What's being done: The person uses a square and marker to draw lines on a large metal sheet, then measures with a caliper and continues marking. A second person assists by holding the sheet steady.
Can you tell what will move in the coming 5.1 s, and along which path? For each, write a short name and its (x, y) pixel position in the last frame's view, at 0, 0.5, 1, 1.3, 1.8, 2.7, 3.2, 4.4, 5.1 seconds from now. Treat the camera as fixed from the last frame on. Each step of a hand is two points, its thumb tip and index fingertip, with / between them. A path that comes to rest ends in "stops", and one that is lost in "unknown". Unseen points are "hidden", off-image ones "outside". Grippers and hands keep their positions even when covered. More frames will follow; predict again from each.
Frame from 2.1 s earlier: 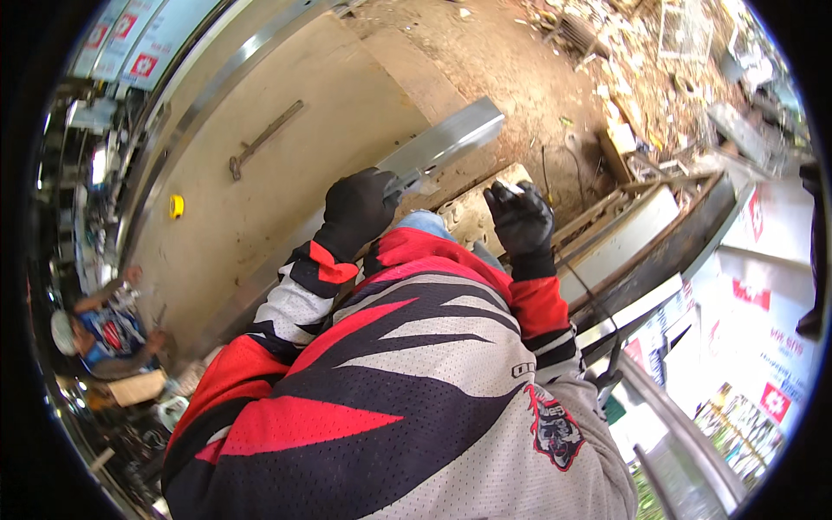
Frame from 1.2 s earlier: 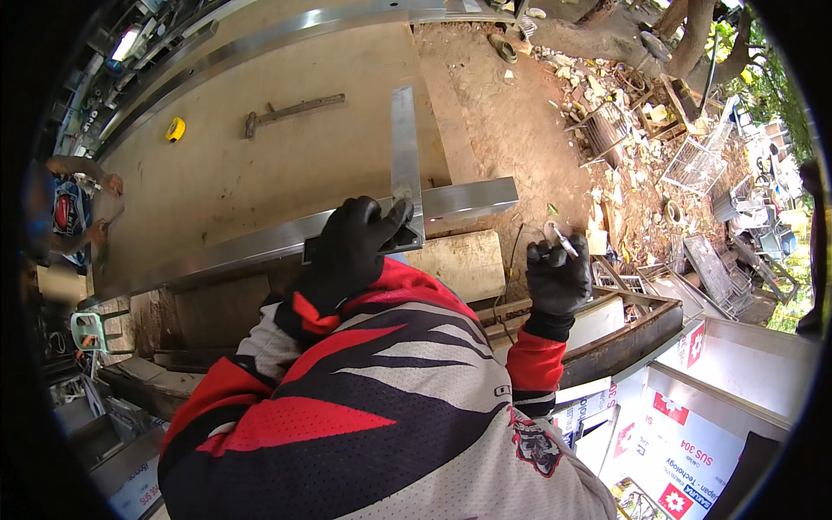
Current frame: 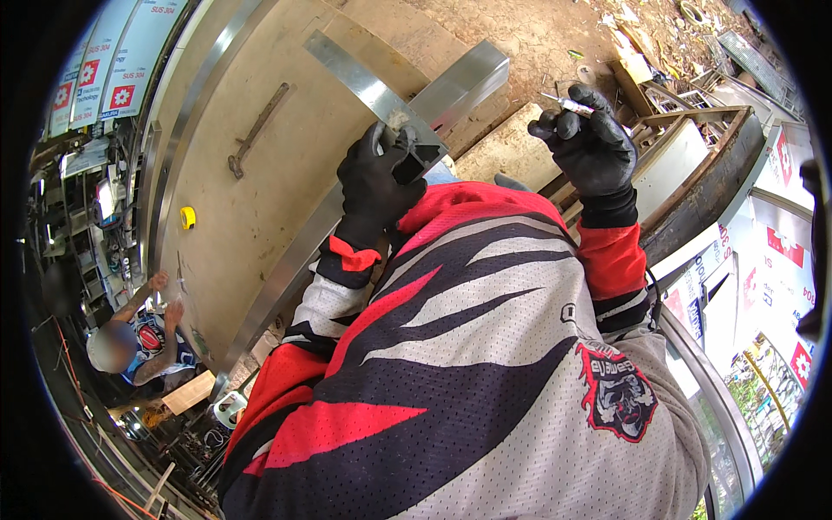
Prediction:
white marker pen: (576, 108) (563, 108) (553, 108) (552, 108) (553, 108) (546, 111) (500, 109) (455, 113) (468, 93)
left hand: (419, 180)/(408, 150) (417, 184)/(412, 142) (418, 184)/(412, 141) (417, 182)/(410, 143) (417, 180)/(408, 148) (418, 184)/(414, 141) (416, 180)/(417, 133) (424, 197)/(420, 144) (426, 196)/(424, 147)
right hand: (608, 118)/(574, 88) (595, 118)/(562, 90) (583, 116)/(548, 88) (578, 116)/(545, 91) (577, 116)/(544, 90) (563, 111)/(522, 88) (470, 107)/(460, 93) (434, 124)/(433, 105) (443, 101)/(444, 84)

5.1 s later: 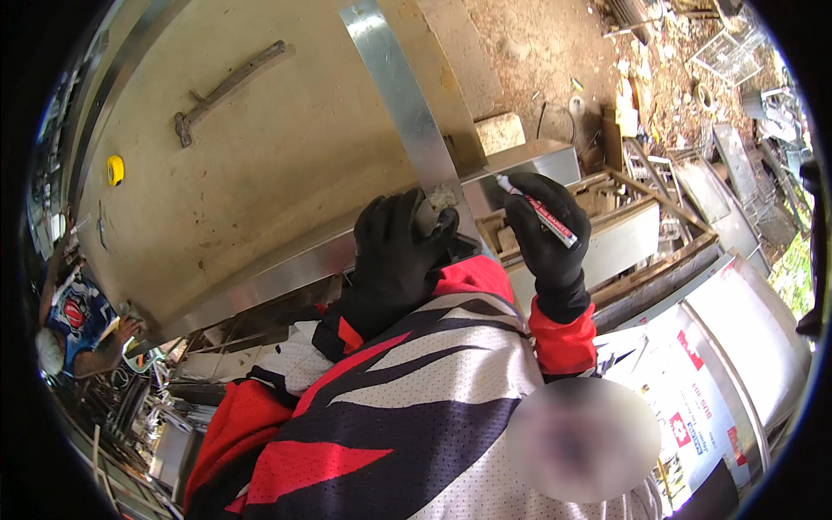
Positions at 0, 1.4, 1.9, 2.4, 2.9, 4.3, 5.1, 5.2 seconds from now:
steel try square with black handle: (428, 152) (244, 351) (238, 324) (231, 332) (230, 330) (180, 158) (227, 88) (227, 88)
white marker pen: (539, 212) hidden hidden hidden hidden (151, 86) (327, 117) (319, 119)
long stainless steel rectangular tube: (325, 257) (272, 221) (288, 234) (307, 242) (318, 250) (291, 271) stops
left hand: (434, 259)/(452, 215) (241, 322)/(238, 345) (218, 281)/(234, 314) (221, 283)/(236, 326) (223, 284)/(231, 329) (246, 191)/(200, 173) (177, 256)/(172, 290) (174, 274)/(186, 286)
right hand: (510, 203)/(516, 179) (582, 84)/(586, 80) (578, 85)/(585, 95) (571, 116)/(588, 119) (578, 101)/(595, 91) (161, 135)/(150, 107) (338, 67)/(313, 77) (310, 109)/(296, 102)

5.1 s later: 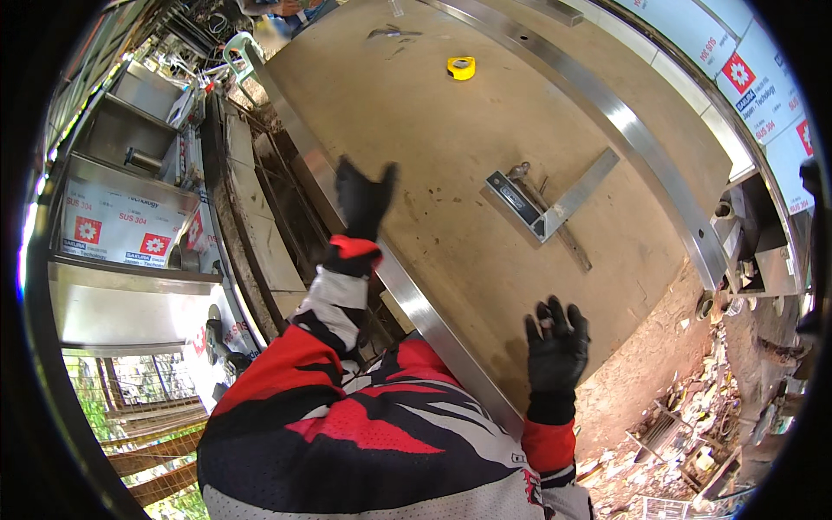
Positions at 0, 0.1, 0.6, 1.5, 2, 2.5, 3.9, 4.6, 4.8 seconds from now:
white marker pen: (551, 325) (551, 322) (548, 304) (540, 262) (535, 252) hidden (462, 195) (494, 381) (470, 367)
translucent marker cap: hidden hidden hidden hidden hidden hidden (412, 177) (440, 329) hidden
left hand: (399, 164)/(360, 152) (375, 153)/(353, 158) (429, 137)/(390, 136) (383, 110)/(354, 111) (370, 111)/(333, 111) (404, 38)/(399, 29) (404, 175)/(415, 167) (433, 329)/(469, 304) (427, 330)/(458, 313)
right hand: (586, 329)/(576, 309) (565, 328)/(562, 306) (648, 423)/(654, 402) (551, 274)/(554, 256) (546, 258)/(554, 246) (555, 287)/(561, 281) (436, 182)/(449, 183) (450, 383)/(468, 356) (429, 367)/(448, 340)

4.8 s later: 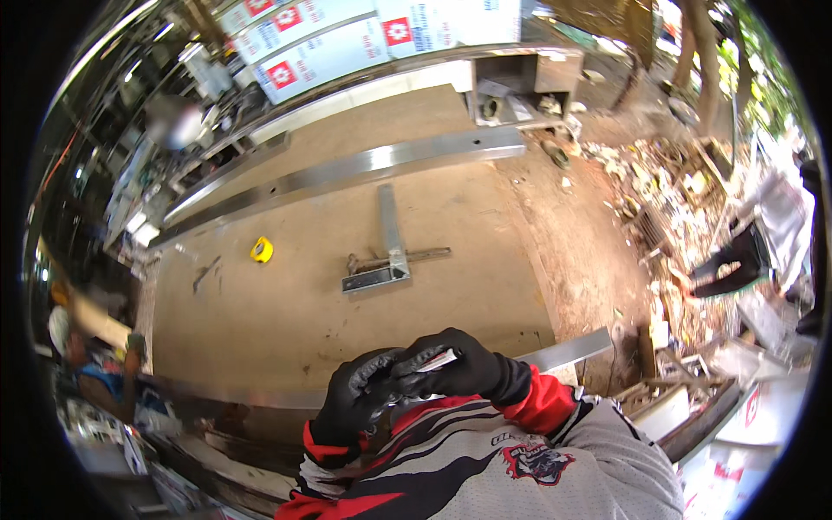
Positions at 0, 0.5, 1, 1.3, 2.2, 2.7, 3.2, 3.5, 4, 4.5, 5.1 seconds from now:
white marker pen: (433, 363) (404, 406) (319, 381) (253, 397) (246, 409) (249, 409) (256, 418) (258, 425) (244, 427) (229, 403) (239, 404)
green and grey rag: hidden (126, 360) (126, 360) (126, 360) (126, 360) (126, 360) (155, 343) (165, 340) (455, 277) (497, 350) (372, 345)
left hand: (397, 383)/(400, 356) (423, 416)/(417, 369) (323, 399)/(323, 393) (257, 406)/(262, 409) (246, 409)/(253, 415) (248, 410)/(257, 417) (255, 418)/(262, 424) (260, 424)/(265, 432) (249, 426)/(249, 434) (237, 400)/(241, 412) (248, 403)/(259, 409)
right hand: (418, 393)/(401, 367) (391, 422)/(366, 397) (295, 327)/(293, 335) (283, 359)/(286, 359) (239, 298)/(251, 304) (224, 305)/(234, 310) (203, 353)/(190, 322) (215, 332)/(207, 333) (376, 308)/(377, 304) (399, 362)/(398, 362) (397, 344)/(389, 344)

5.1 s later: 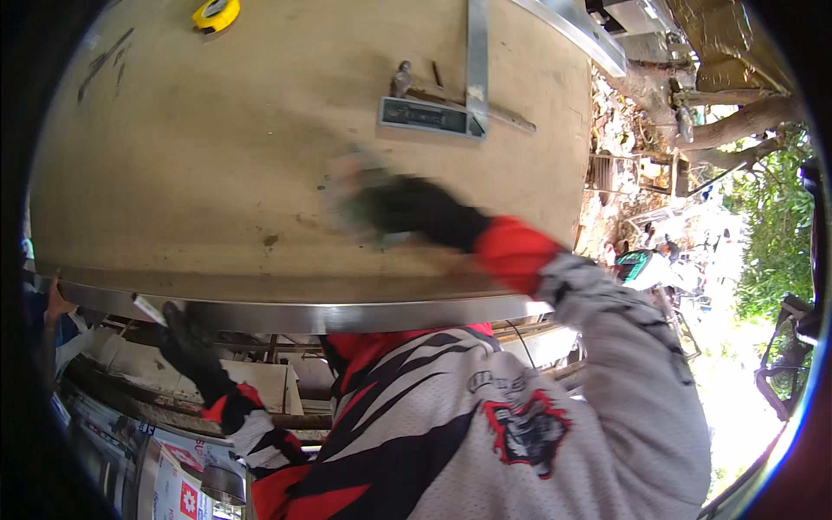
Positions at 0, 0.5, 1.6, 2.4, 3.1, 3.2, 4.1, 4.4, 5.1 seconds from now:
white marker pen: (152, 312) (180, 294) (173, 293) (202, 290) (215, 289) (193, 294) (242, 317) (191, 265) (231, 131)
long stainless steel rectangular tube: (331, 317) (331, 317) (331, 317) (260, 268) (334, 224) (353, 229) (301, 250) stops
green and grey rag: (360, 198) (414, 238) (645, 255) (586, 305) (571, 285) (568, 285) (429, 153) (248, 103) (248, 103)
left hand: (165, 307)/(180, 309) (200, 288)/(195, 294) (192, 281)/(195, 287) (250, 273)/(236, 292) (253, 261)/(248, 253) (236, 273)/(217, 276) (252, 333)/(247, 328) (206, 284)/(200, 282) (230, 147)/(226, 133)
right hand: (408, 211)/(392, 206) (456, 256)/(445, 242) (627, 251)/(628, 250) (576, 237)/(572, 235) (577, 254)/(570, 251) (577, 255)/(569, 251) (534, 145)/(525, 97) (457, 142)/(463, 114) (432, 102)/(430, 89)

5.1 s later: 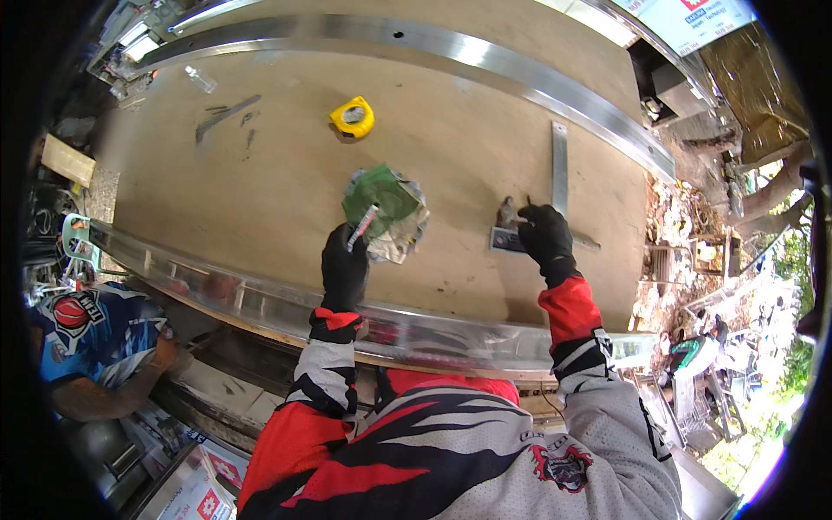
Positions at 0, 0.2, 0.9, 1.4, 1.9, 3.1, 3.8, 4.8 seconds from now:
steel try square with black handle: (556, 198) (556, 198) (556, 198) (539, 241) (515, 223) (607, 334) (611, 331) (616, 340)
white marker pen: (363, 226) (369, 221) (431, 226) hidden hidden (629, 399) (600, 388) (591, 384)
translucent marker cap: hidden hidden hidden (553, 343) (604, 331) (612, 328) stops
left hand: (361, 239)/(358, 227) (363, 232)/(359, 219) (433, 246)/(438, 244) (488, 270)/(495, 239) (474, 257)/(473, 228) (560, 370)/(581, 343) (556, 369)/(594, 341) (559, 369)/(592, 345)
right hand: (523, 225)/(522, 214) (522, 262)/(515, 230) (482, 250)/(487, 233) (501, 330)/(529, 303) (548, 302)/(551, 298) (641, 394)/(642, 380) (597, 382)/(608, 375) (590, 376)/(605, 369)

